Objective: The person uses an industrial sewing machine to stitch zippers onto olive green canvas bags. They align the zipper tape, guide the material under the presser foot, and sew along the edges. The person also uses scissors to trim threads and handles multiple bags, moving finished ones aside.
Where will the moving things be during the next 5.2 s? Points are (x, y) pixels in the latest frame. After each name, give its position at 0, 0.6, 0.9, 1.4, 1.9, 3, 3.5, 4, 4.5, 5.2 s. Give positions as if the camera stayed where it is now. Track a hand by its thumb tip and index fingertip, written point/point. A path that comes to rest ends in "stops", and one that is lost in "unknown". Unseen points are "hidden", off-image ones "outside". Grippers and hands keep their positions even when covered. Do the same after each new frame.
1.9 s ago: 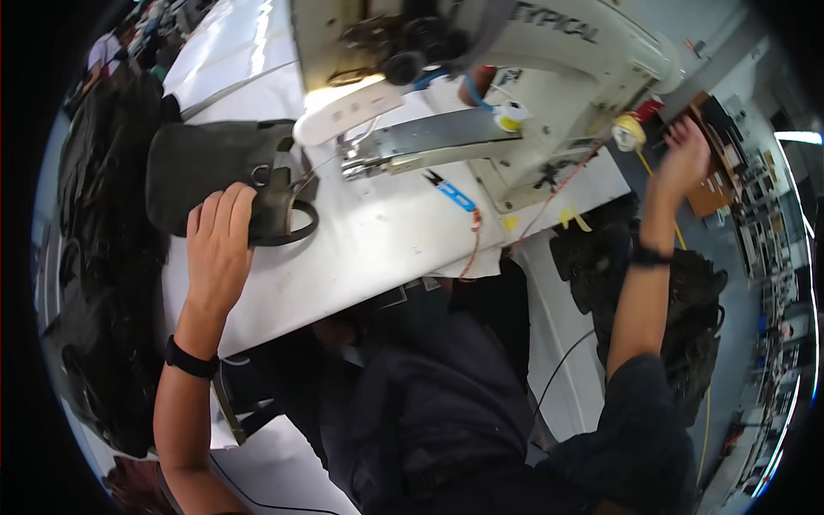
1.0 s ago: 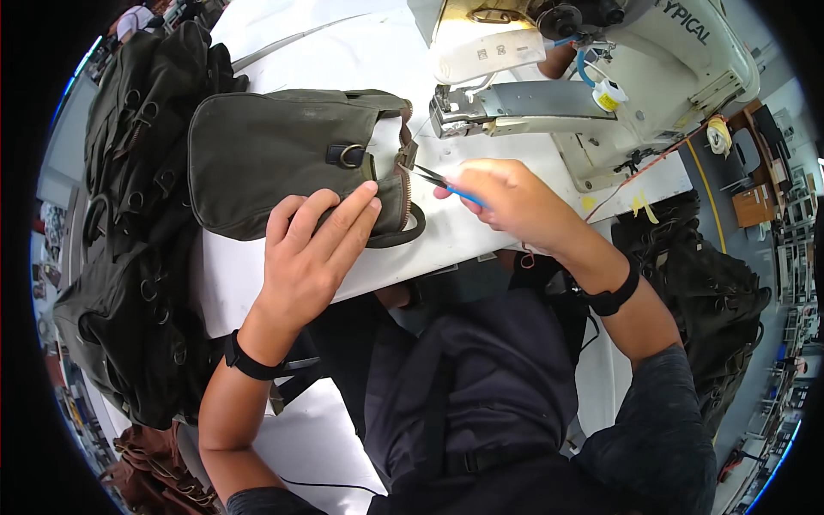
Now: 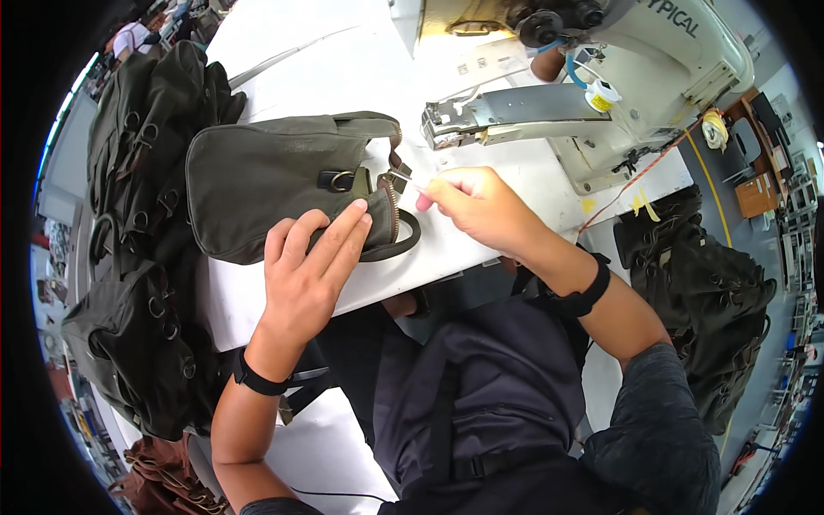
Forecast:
olive green canvas bag: (294, 187) (195, 163) (210, 205) (226, 186) (233, 199) (239, 87) outside hidden hidden hidden
blue thread snips: (422, 192) (520, 167) (516, 172) (520, 170) (519, 171) (523, 179) (531, 195) (526, 181) (522, 170) (518, 178)
left hand: (343, 248)/(359, 220) (267, 183)/(252, 129) (280, 268)/(203, 209) (255, 253)/(196, 228) (220, 309)/(183, 268) (240, 186)/(246, 194) outside/(268, 2) (389, 137)/(344, 95) (345, 122)/(317, 105) (120, 147)/(111, 164)
right hand: (423, 186)/(421, 212) (506, 166)/(516, 166) (501, 171)/(512, 169) (502, 168)/(512, 168) (503, 169)/(511, 168) (508, 182)/(517, 178) (510, 205)/(517, 194) (508, 182)/(516, 178) (502, 173)/(511, 171) (499, 176)/(508, 175)

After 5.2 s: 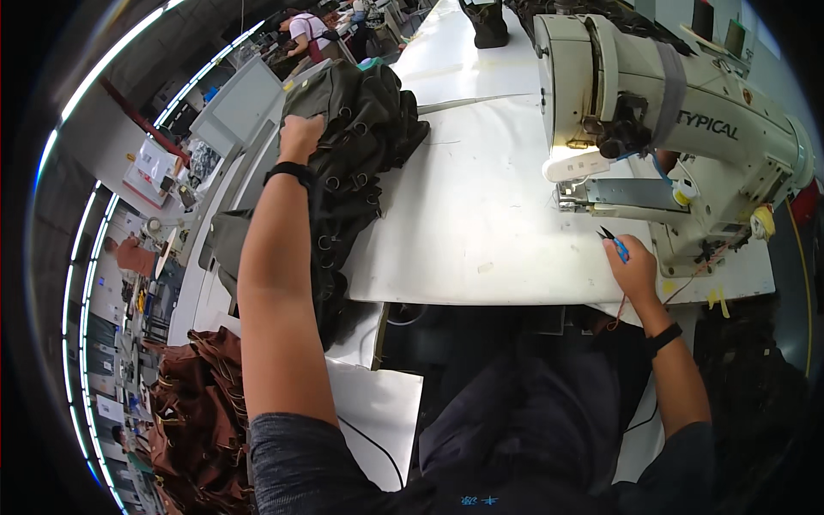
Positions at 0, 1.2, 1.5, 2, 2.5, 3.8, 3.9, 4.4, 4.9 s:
olive green canvas bag: (318, 103) (248, 40) outside (452, 214) (474, 222) (462, 234) (465, 232) (476, 234) (472, 228)
left hand: (321, 123)/(307, 131) (236, 60)/(216, 65) (255, 27)/(251, 46) (417, 247)/(412, 271) (464, 303)/(460, 295) (483, 269)/(511, 278) (483, 269)/(509, 277) (481, 266)/(508, 283) (474, 258)/(497, 280)
right hand: (606, 244)/(615, 245) (597, 243)/(606, 244) (594, 239)/(604, 243) (600, 238)/(609, 241) (624, 232)/(629, 220) (521, 317)/(524, 303) (527, 305)/(532, 292) (535, 297)/(521, 288) (523, 324)/(507, 293)

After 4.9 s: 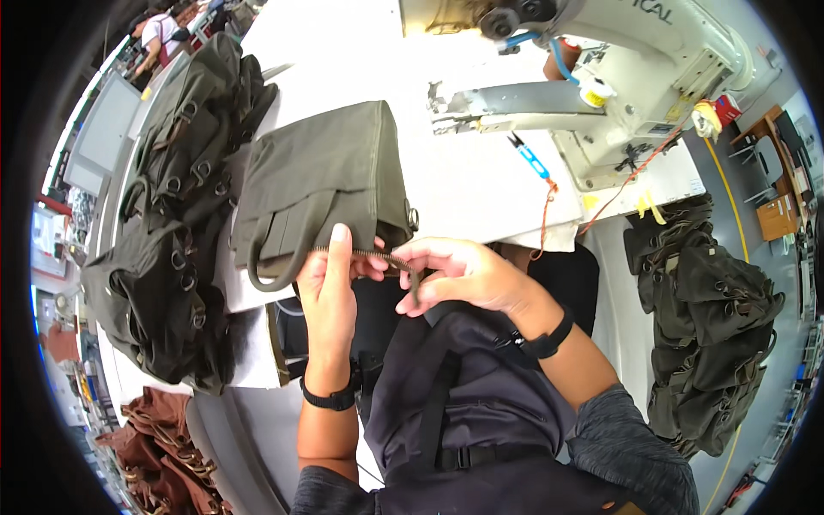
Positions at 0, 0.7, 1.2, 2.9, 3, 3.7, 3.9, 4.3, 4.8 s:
olive green canvas bag: (322, 187) (331, 189) (335, 190) (352, 108) (351, 108) (356, 114) (359, 114) (361, 124) (361, 131)
left hand: (335, 224)/(375, 244) (345, 223)/(388, 221) (319, 218)/(363, 194) (364, 56)/(386, 38) (364, 59)/(386, 40) (362, 81)/(384, 63) (360, 88)/(386, 71) (354, 101)/(381, 79) (371, 88)/(406, 71)
right hand: (424, 290)/(393, 255) (426, 265)/(434, 247) (439, 232)/(423, 237) (448, 73)/(451, 74) (448, 71)/(452, 76) (452, 96)/(445, 91) (452, 96)/(449, 93) (451, 100)/(453, 102) (421, 85)/(429, 86)

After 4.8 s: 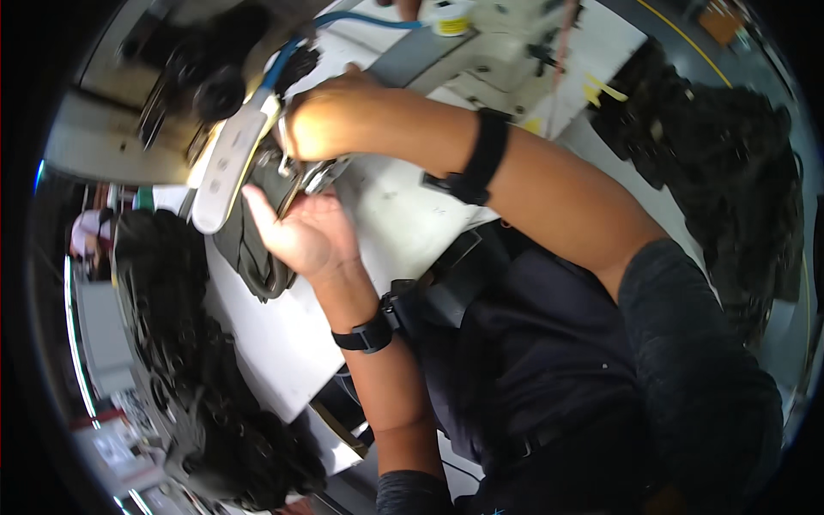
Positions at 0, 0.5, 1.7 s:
olive green canvas bag: (268, 225) (258, 215) (256, 213)
left hand: (241, 190)/(263, 143) (277, 177)/(301, 160) (257, 175)/(283, 137)
right hand: (290, 139)/(302, 129) (292, 118)/(311, 114) (297, 117)/(321, 119)

